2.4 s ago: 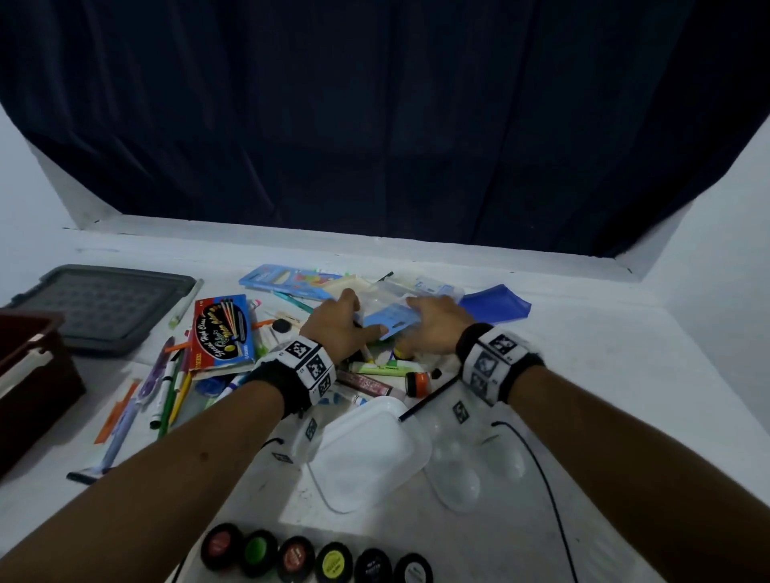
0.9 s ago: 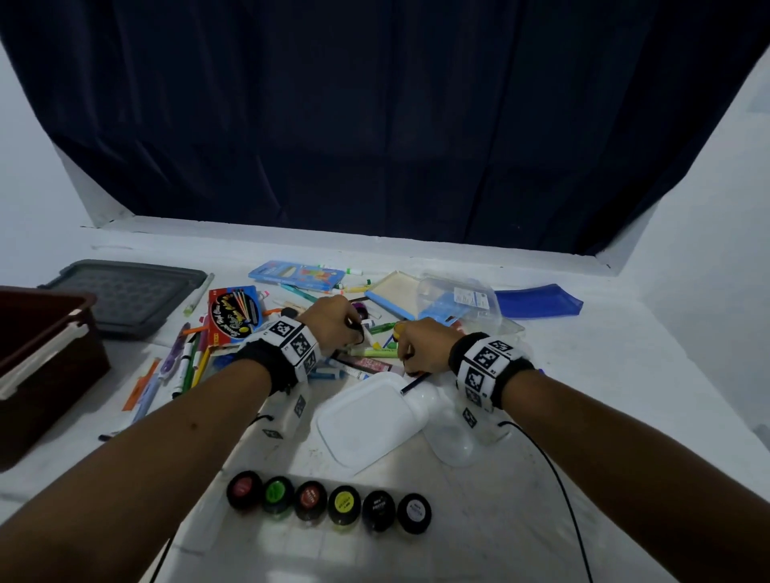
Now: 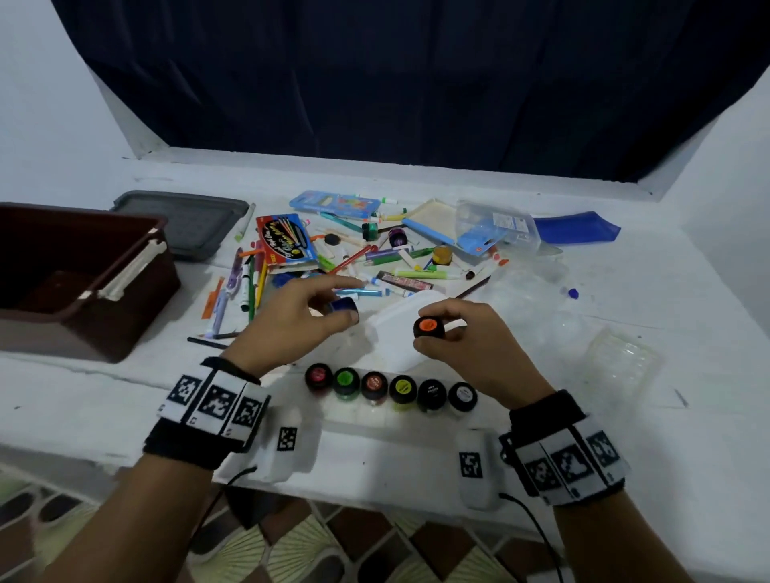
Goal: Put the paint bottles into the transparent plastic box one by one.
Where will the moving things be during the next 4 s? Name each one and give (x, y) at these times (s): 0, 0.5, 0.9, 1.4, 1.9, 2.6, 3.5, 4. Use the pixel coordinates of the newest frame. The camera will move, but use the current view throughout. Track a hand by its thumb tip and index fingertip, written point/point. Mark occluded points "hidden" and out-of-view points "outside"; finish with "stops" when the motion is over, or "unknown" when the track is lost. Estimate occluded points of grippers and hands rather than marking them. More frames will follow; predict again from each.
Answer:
orange paint bottle: (428, 327) (353, 398) (348, 409) (343, 407) (339, 410) (334, 415) stops
indigo paint bottle: (343, 308) (306, 381) (310, 403) (312, 404) (316, 402) (305, 411) stops
teal paint bottle: (371, 230) (371, 230) (371, 230) (371, 230) (371, 230) (371, 230) (369, 224) (369, 209)
purple paint bottle: (398, 238) (398, 238) (398, 238) (398, 238) (398, 238) (398, 238) (400, 228) (401, 222)
left hand: (357, 315)/(364, 290) (306, 397)/(316, 362) (311, 413)/(300, 407) (308, 417)/(305, 391) (311, 411)/(308, 382) (329, 329)/(326, 322) (374, 231)/(365, 221) (375, 218)/(370, 209)
right hand: (417, 340)/(419, 316) (333, 408)/(344, 386) (330, 417)/(339, 403) (329, 411)/(339, 406) (327, 410)/(337, 407) (361, 331)/(372, 324) (388, 234)/(402, 230) (392, 216)/(399, 217)

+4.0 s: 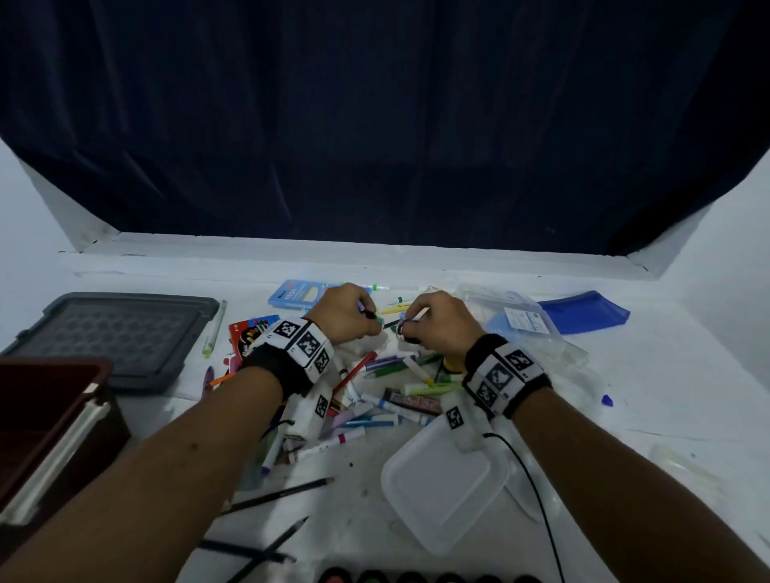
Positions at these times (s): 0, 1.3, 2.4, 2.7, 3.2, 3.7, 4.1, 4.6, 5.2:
teal paint bottle: (372, 317) outside stops
purple paint bottle: (409, 329) outside outside outside outside stops
blue paint bottle: (263, 431) (263, 431) (263, 431) (263, 431) (263, 431) (254, 418) (248, 408) (240, 396) (269, 412)
ochre yellow paint bottle: (453, 363) (453, 363) (453, 363) (453, 363) (453, 363) (453, 366) (445, 353) (374, 345) (357, 371)
red and blue colored pen box: (253, 337) (253, 337) (253, 337) (253, 337) (253, 337) (253, 337) (253, 337) (230, 350) (247, 359)
left hand: (380, 328)/(372, 316) outside outside outside outside/(409, 559) (351, 425)/(353, 406) (316, 408)/(324, 380) (259, 402)/(252, 397) (279, 436)/(278, 403)
right hand: (400, 327)/(408, 326) outside outside outside outside (455, 403)/(470, 407) (450, 373)/(449, 370) (358, 373)/(362, 359) (344, 403)/(346, 388)

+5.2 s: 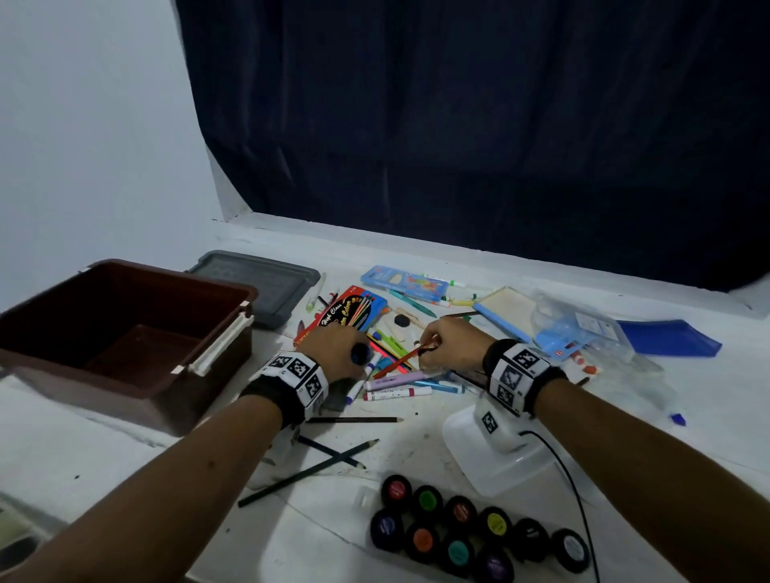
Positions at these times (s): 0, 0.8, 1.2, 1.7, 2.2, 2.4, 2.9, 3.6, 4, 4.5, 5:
blue paint bottle: (360, 353) (420, 389) (470, 490) outside (554, 581) outside outside outside (538, 578) stops
ochre yellow paint bottle: (431, 345) (483, 418) (530, 545) outside outside outside outside outside outside stops
transparent paint box lid: hidden hidden hidden hidden hidden hidden hidden hidden hidden (629, 366) (595, 328)
clear and blue plastic pouch: (581, 329) (581, 329) (581, 329) (581, 329) (581, 329) (581, 329) (581, 329) (581, 329) (581, 329) (581, 329) (568, 281)
left hand: (365, 374)/(366, 351) (440, 404)/(442, 386) (483, 498)/(509, 481) outside/(541, 582) outside/(554, 578) outside/(542, 582) outside/(546, 563) outside/(549, 575) (584, 494)/(572, 462) (588, 353)/(604, 318) (533, 291)/(559, 266)
right hand: (422, 358)/(424, 350) (483, 425)/(484, 410) (535, 546)/(545, 530) outside/(587, 574) outside outside outside outside (682, 506)/(673, 480) (651, 379)/(661, 369) (602, 359)/(621, 357)

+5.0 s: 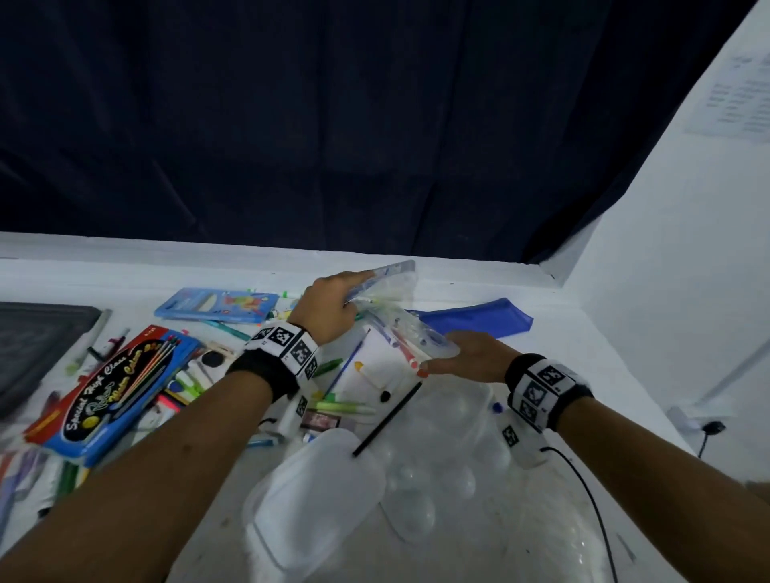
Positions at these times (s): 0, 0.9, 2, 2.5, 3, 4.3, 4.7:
transparent paint box lid: (413, 333) (469, 363) outside outside outside outside outside
clear and blue plastic pouch: (383, 286) (386, 340) (379, 336) stops
left hand: (346, 304)/(371, 270) (362, 372)/(369, 353) outside outside outside outside outside
right hand: (418, 368)/(442, 356) (504, 421)/(504, 365) outside outside outside outside outside

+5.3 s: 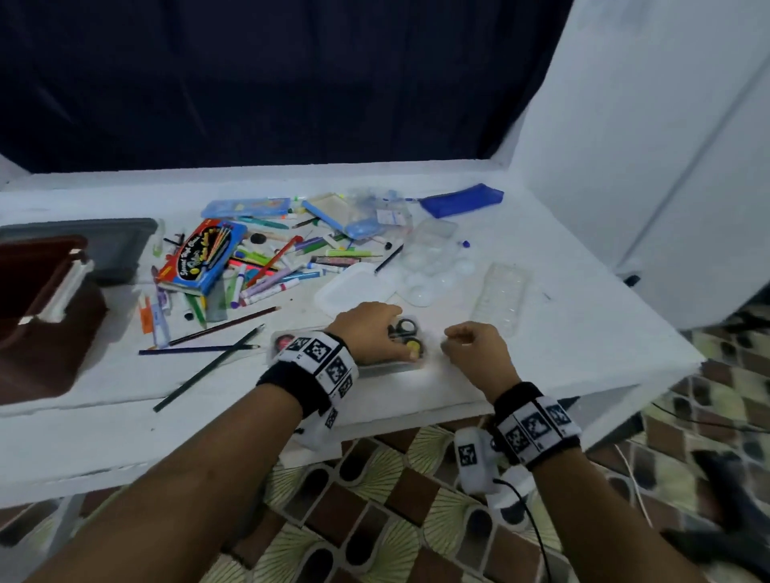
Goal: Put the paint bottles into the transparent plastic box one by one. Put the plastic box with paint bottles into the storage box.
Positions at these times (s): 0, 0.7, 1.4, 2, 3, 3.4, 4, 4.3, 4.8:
orange paint bottle: (321, 361) (321, 361) (321, 361) (321, 361) outside outside outside outside outside
indigo paint bottle: (292, 364) (292, 364) (292, 364) (292, 364) outside hidden hidden hidden hidden
teal paint bottle: (346, 357) (346, 357) (346, 357) (346, 357) outside outside outside outside outside
transparent paint box: (346, 346) (356, 349) (357, 349) (353, 350) outside outside outside outside outside
transparent paint box lid: (346, 343) (357, 346) (356, 346) (351, 346) outside outside outside outside outside
left hand: (416, 355)/(398, 324) (429, 363)/(414, 321) (425, 365)/(407, 315) (288, 357)/(278, 359) outside outside outside outside outside
right hand: (442, 347)/(440, 340) (441, 349)/(436, 336) (439, 346)/(432, 332) (371, 383)/(351, 336) outside outside outside outside outside

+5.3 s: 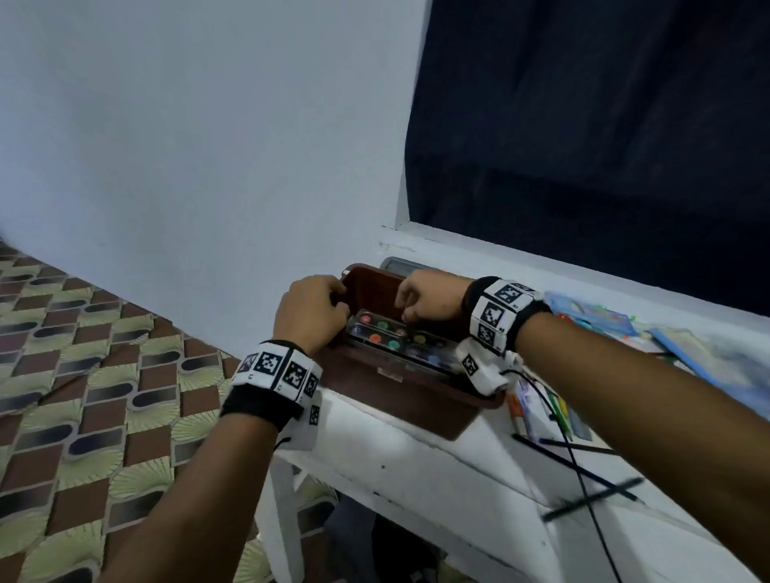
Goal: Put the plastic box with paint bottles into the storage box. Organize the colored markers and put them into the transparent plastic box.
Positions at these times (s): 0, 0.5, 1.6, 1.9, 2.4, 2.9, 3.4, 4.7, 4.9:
ribbed transparent marker case: outside outside outside outside outside (755, 561) outside outside outside
left hand: (341, 304)/(345, 288) (561, 366)/(565, 366) outside outside (755, 453)/outside (724, 526)/(725, 504) outside outside/(728, 536) outside/(711, 525)
right hand: (403, 316)/(400, 307) (638, 403)/(623, 400) outside outside outside outside outside outside outside

